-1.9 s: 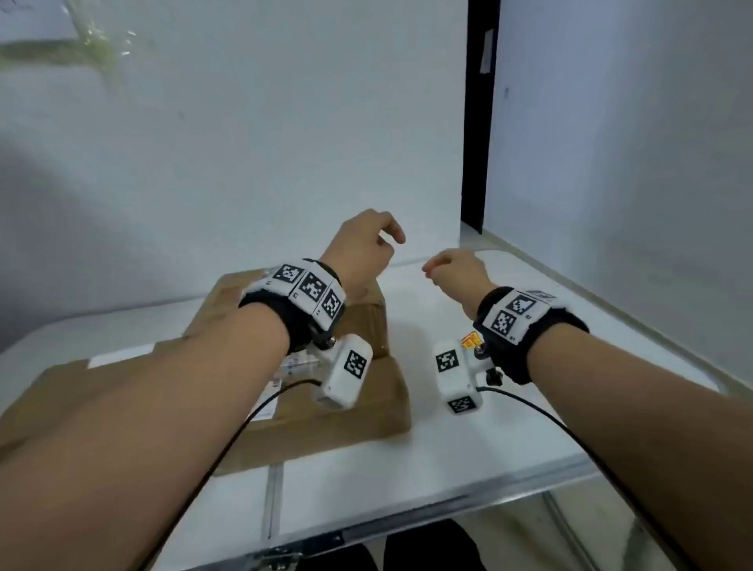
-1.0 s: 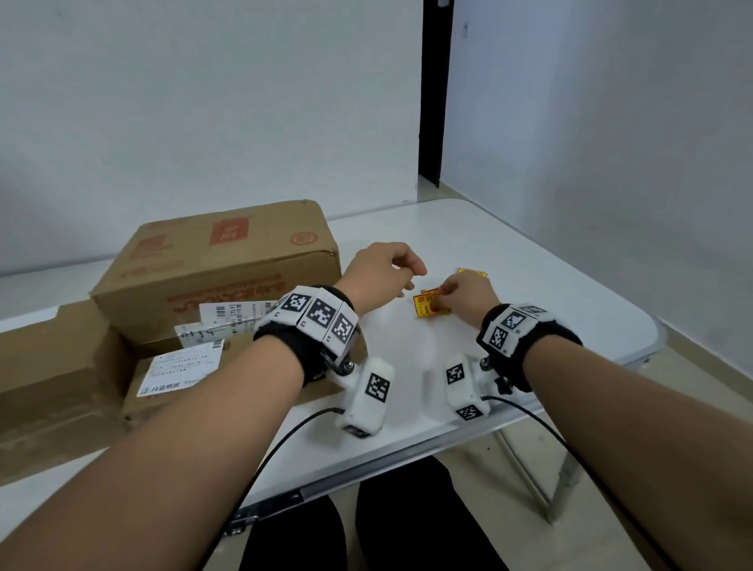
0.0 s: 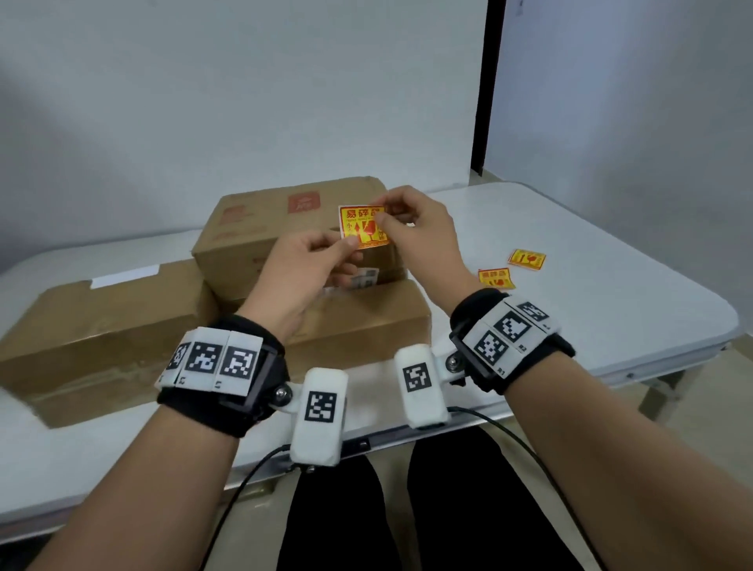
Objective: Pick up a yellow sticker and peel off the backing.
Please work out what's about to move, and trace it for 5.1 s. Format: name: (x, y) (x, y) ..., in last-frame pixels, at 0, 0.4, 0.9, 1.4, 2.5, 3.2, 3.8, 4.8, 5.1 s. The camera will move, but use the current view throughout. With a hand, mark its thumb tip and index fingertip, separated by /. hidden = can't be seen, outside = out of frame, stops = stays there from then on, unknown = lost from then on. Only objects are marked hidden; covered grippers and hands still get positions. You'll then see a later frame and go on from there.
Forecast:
yellow and red sticker: (364, 226) (330, 268) (333, 286) (344, 288) (342, 263) (332, 265) (332, 276) (337, 280) (339, 282)
left hand: (352, 235)/(357, 241) (331, 279)/(335, 283) (311, 282)/(320, 284) (322, 289)/(329, 292) (343, 283)/(349, 288) (340, 280)/(346, 283) (339, 282)/(344, 293) (344, 281)/(349, 289) (346, 284)/(351, 292)
right hand: (381, 214)/(374, 206) (335, 249)/(331, 253) (336, 265)/(333, 269) (343, 266)/(338, 267) (354, 272)/(343, 267) (349, 280)/(343, 279) (344, 281)/(342, 285) (354, 281)/(347, 288) (352, 281)/(347, 286)

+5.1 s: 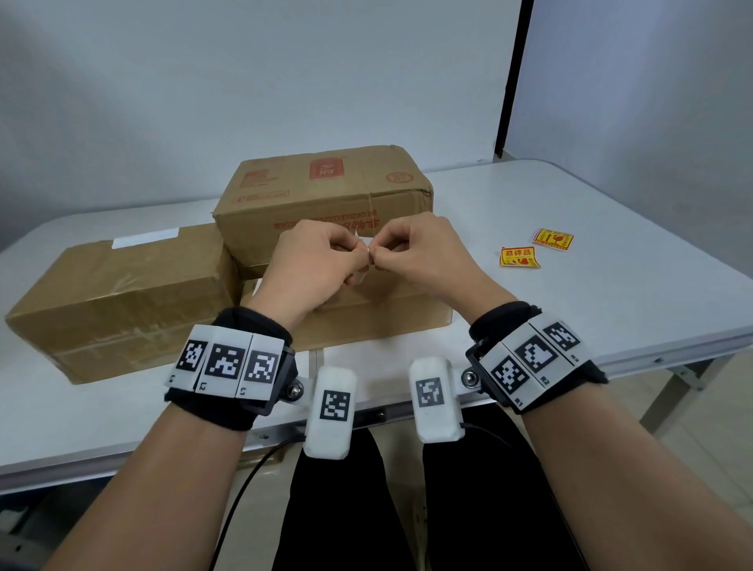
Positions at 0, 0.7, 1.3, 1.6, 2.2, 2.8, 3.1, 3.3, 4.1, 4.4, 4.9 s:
left hand: (369, 253)/(374, 262) (368, 253)/(372, 260) (369, 252)/(372, 259) (363, 257)/(369, 265) (361, 250)/(363, 262) (363, 257)/(366, 261) (355, 249)/(355, 252) (370, 232)/(367, 251) (360, 251)/(353, 252) (367, 249)/(355, 249) (359, 258)/(347, 254)
right hand: (375, 251)/(369, 256) (375, 249)/(373, 259) (377, 247)/(371, 258) (365, 249)/(368, 262) (372, 248)/(370, 259) (378, 251)/(372, 262) (375, 247)/(372, 258) (377, 241)/(373, 253) (377, 222)/(369, 248) (365, 244)/(371, 254) (369, 252)/(371, 261)

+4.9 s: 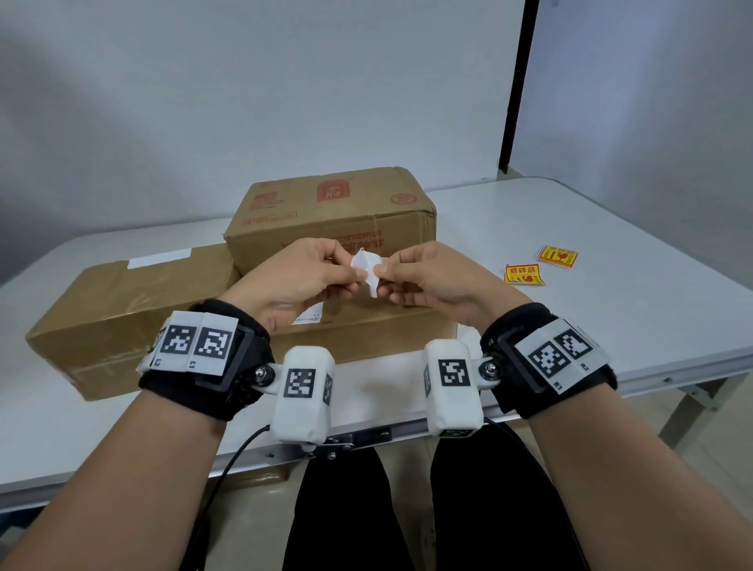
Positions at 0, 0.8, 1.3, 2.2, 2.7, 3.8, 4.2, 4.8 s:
left hand: (365, 278)/(352, 274) (376, 278)/(371, 283) (365, 276)/(367, 279) (374, 254)/(370, 261) (350, 257)/(352, 263) (367, 250)/(365, 258) (361, 256)/(363, 264) (367, 235)/(363, 253)
right hand: (374, 272)/(376, 281) (375, 265)/(379, 275) (380, 268)/(379, 277) (374, 258)/(372, 266) (377, 254)/(374, 264) (364, 249)/(360, 264) (368, 255)/(369, 264) (369, 249)/(365, 257)

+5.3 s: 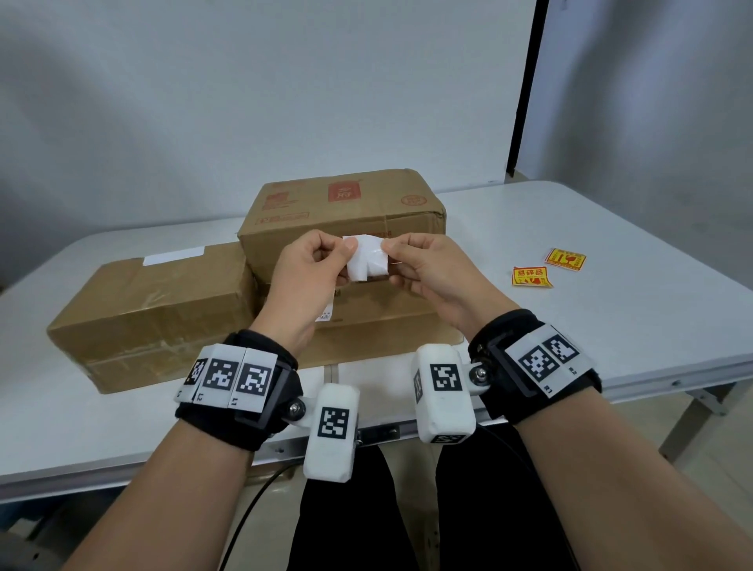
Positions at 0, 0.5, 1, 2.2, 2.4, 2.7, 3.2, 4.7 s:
yellow and red sticker: (371, 258) (357, 255) (370, 266) (373, 266) (375, 273) (378, 266) (374, 260) (524, 219)
white sticker backing paper: (356, 261) (345, 262) (354, 265) (348, 270) (354, 275) (356, 269) (346, 259) (480, 226)
left hand: (350, 238)/(352, 250) (343, 236)/(335, 243) (357, 244)/(358, 233) (348, 255)/(351, 258) (365, 245)/(358, 256) (366, 247)/(361, 257) (348, 241)/(343, 252) (478, 213)/(482, 215)
right hand: (381, 244)/(377, 254) (384, 223)/(365, 251) (370, 250)/(366, 262) (375, 262)/(379, 267) (374, 265)/(377, 270) (379, 259)/(377, 266) (381, 256)/(378, 261) (538, 226)/(537, 228)

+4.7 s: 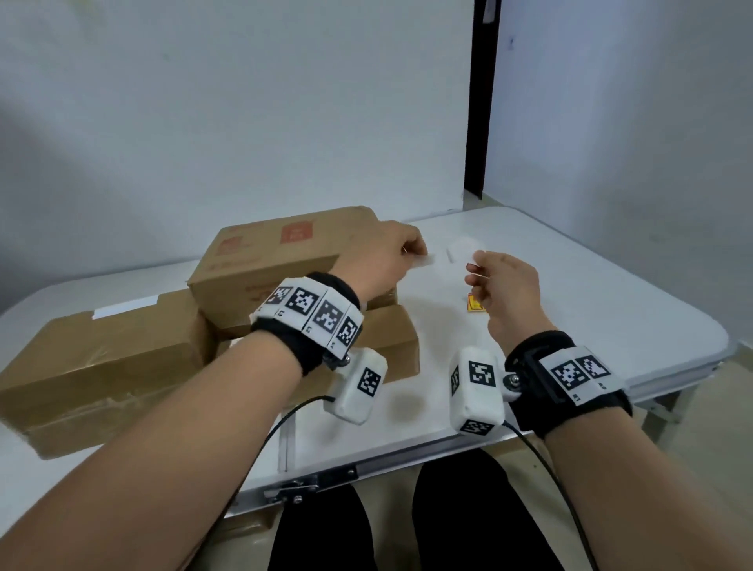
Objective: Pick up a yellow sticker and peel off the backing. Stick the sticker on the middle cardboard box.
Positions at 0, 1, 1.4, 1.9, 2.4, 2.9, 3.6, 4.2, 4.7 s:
yellow and red sticker: (462, 251) (384, 258) (287, 270) (297, 290) (308, 311) (313, 324) (317, 334) stops
left hand: (417, 249)/(423, 250) (369, 259)/(371, 258) (278, 277)/(278, 271) (270, 303)/(265, 286) (295, 332)/(302, 326) (300, 339)/(304, 336) (301, 345)/(310, 340) (303, 342)/(317, 336) (305, 341)/(317, 338)
right hand: (476, 256)/(475, 259) (392, 263)/(386, 261) (327, 256)/(321, 266) (311, 287)/(315, 288) (320, 306)/(322, 303) (311, 309)/(317, 318) (316, 323)/(325, 326) (318, 326)/(326, 327) (318, 320)/(328, 317)

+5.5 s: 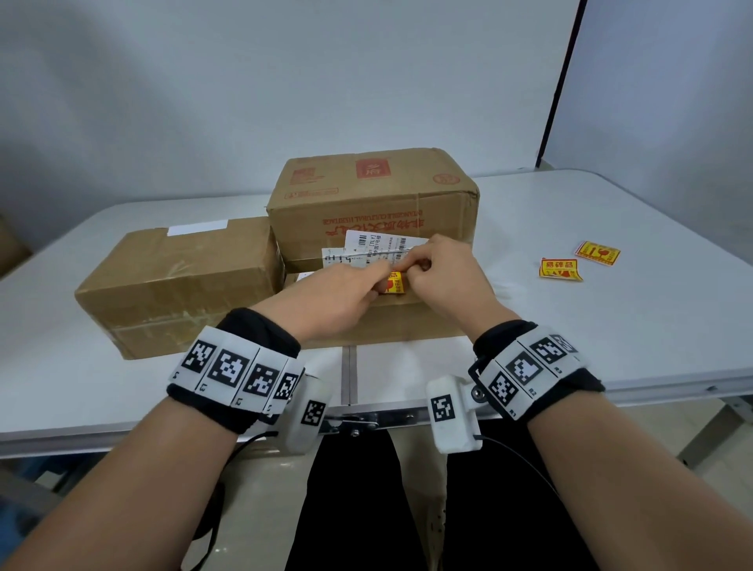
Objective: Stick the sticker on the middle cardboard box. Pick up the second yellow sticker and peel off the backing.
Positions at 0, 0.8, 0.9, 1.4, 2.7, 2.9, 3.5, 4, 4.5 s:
yellow and red sticker: (560, 268) (560, 268) (560, 268) (560, 268) (560, 268) (560, 268) (560, 268) (554, 270) (571, 210)
left hand: (375, 291)/(380, 291) (368, 295)/(377, 293) (372, 296)/(385, 290) (348, 305)/(375, 291) (382, 303)/(370, 285) (380, 291)/(373, 296) (528, 152)/(520, 171) (578, 146)/(573, 164) (566, 146)/(573, 155)
right hand: (416, 263)/(391, 268) (390, 289)/(392, 267) (387, 293)/(391, 268) (386, 293)/(395, 261) (406, 280)/(403, 278) (411, 275)/(409, 279) (583, 242)/(561, 232) (566, 272)/(565, 260) (590, 205)/(588, 206)

